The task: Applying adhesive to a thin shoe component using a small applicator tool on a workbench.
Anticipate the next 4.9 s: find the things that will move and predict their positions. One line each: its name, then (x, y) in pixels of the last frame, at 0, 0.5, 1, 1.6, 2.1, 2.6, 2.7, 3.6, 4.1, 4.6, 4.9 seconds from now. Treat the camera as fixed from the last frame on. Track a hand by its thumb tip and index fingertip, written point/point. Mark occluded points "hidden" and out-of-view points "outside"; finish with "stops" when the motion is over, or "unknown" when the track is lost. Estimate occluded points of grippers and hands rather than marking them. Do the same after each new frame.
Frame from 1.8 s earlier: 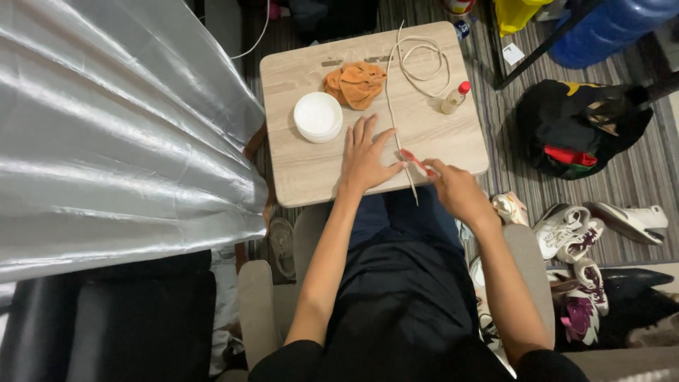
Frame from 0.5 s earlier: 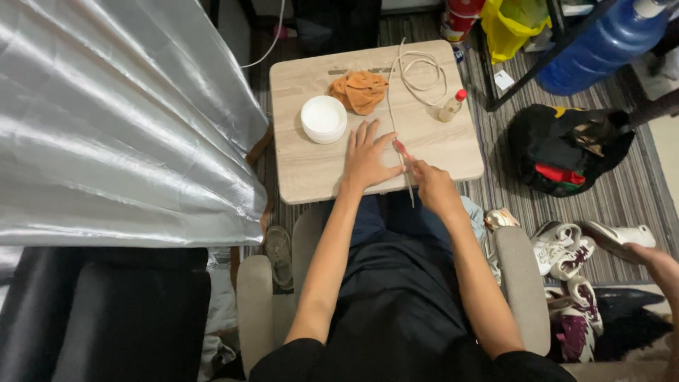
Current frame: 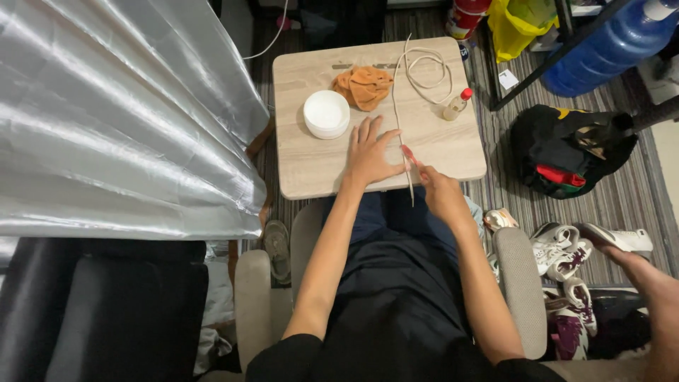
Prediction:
red toothbrush: (417, 163) (418, 168) (418, 171) (410, 165) (415, 153) (417, 156) (415, 154) (417, 170) (416, 156) (422, 151) (424, 162)
right hand: (425, 180)/(418, 171) (425, 186)/(421, 176) (427, 192)/(420, 177) (423, 190)/(413, 168) (424, 173)/(418, 163) (423, 172)/(419, 158) (422, 172)/(418, 161) (424, 186)/(419, 177) (423, 171)/(419, 164) (437, 162)/(426, 154) (447, 173)/(430, 167)

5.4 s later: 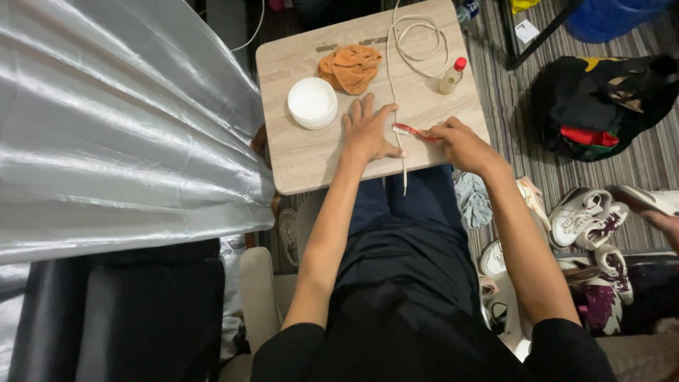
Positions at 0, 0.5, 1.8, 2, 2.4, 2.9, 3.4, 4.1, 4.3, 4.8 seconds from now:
red toothbrush: (420, 134) (422, 148) (420, 141) (420, 130) (420, 140) (422, 153) (424, 143) (420, 146) (422, 156) (423, 155)
right hand: (443, 141)/(428, 140) (447, 152)/(428, 148) (438, 148)/(425, 143) (435, 137)/(422, 131) (438, 148)/(424, 141) (443, 159)/(428, 157) (444, 154)/(429, 149) (443, 156)/(429, 155) (449, 167)/(430, 161) (449, 170)/(432, 163)

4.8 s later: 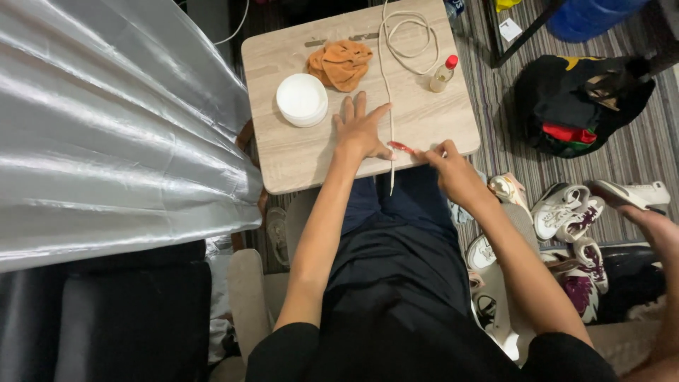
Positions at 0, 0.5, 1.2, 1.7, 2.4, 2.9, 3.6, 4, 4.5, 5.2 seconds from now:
red toothbrush: (415, 153) (416, 144) (417, 152) (417, 159) (415, 158) (423, 154) (420, 158) (421, 158) (423, 154) (423, 139)
left hand: (391, 158)/(389, 105) (390, 159)/(389, 105) (392, 159)/(390, 106) (401, 155)/(394, 113) (395, 159)/(394, 125) stops
right hand: (441, 167)/(424, 161) (442, 161)/(420, 151) (442, 169)/(425, 161) (428, 174)/(419, 161) (424, 175)/(418, 156) (440, 163)/(441, 162) (439, 163)/(438, 163) (438, 161)/(439, 164) (439, 155)/(447, 162) (437, 141)/(444, 147)

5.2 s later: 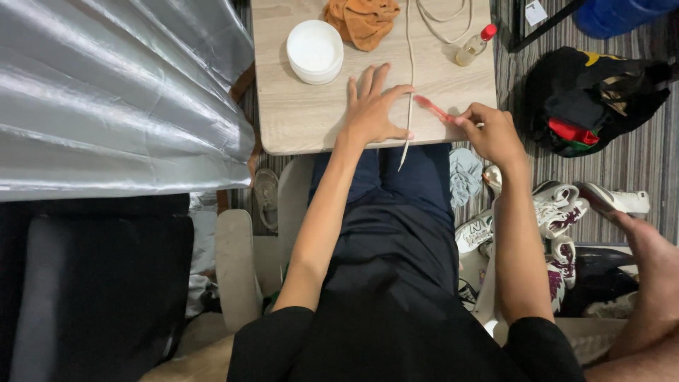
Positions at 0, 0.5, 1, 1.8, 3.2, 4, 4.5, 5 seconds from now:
red toothbrush: (441, 115) (437, 129) (435, 127) (433, 129) (433, 134) stops
right hand: (456, 119)/(462, 126) (452, 131)/(455, 138) (450, 131)/(452, 135) (450, 132)/(454, 141) (450, 138)/(449, 140) stops

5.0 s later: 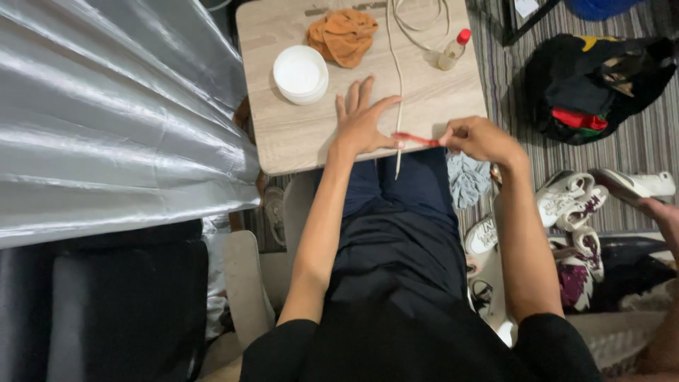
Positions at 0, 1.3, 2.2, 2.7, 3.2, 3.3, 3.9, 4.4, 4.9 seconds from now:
right hand: (444, 143)/(443, 145) (444, 139)/(443, 142) (441, 145)/(442, 149) (435, 145)/(439, 152) (437, 140)/(442, 145) (435, 145)/(441, 146) (435, 147)/(439, 139) (432, 143)/(432, 131) (435, 144)/(434, 135)

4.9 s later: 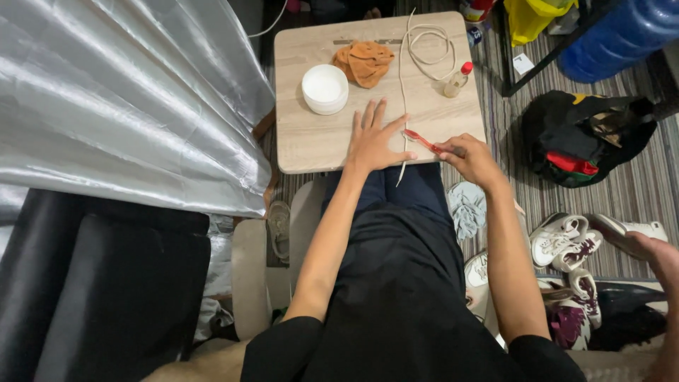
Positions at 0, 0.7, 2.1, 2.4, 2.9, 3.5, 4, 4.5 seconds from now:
red toothbrush: (429, 145) (428, 153) (430, 137) (436, 143) (433, 146) (427, 144) (444, 111) (459, 108)
right hand: (437, 156)/(437, 148) (437, 162)/(435, 155) (441, 147)/(439, 141) (447, 153)/(446, 145) (451, 155)/(447, 148) (441, 158)/(454, 147) (452, 131)/(455, 164) (456, 143)/(463, 159)

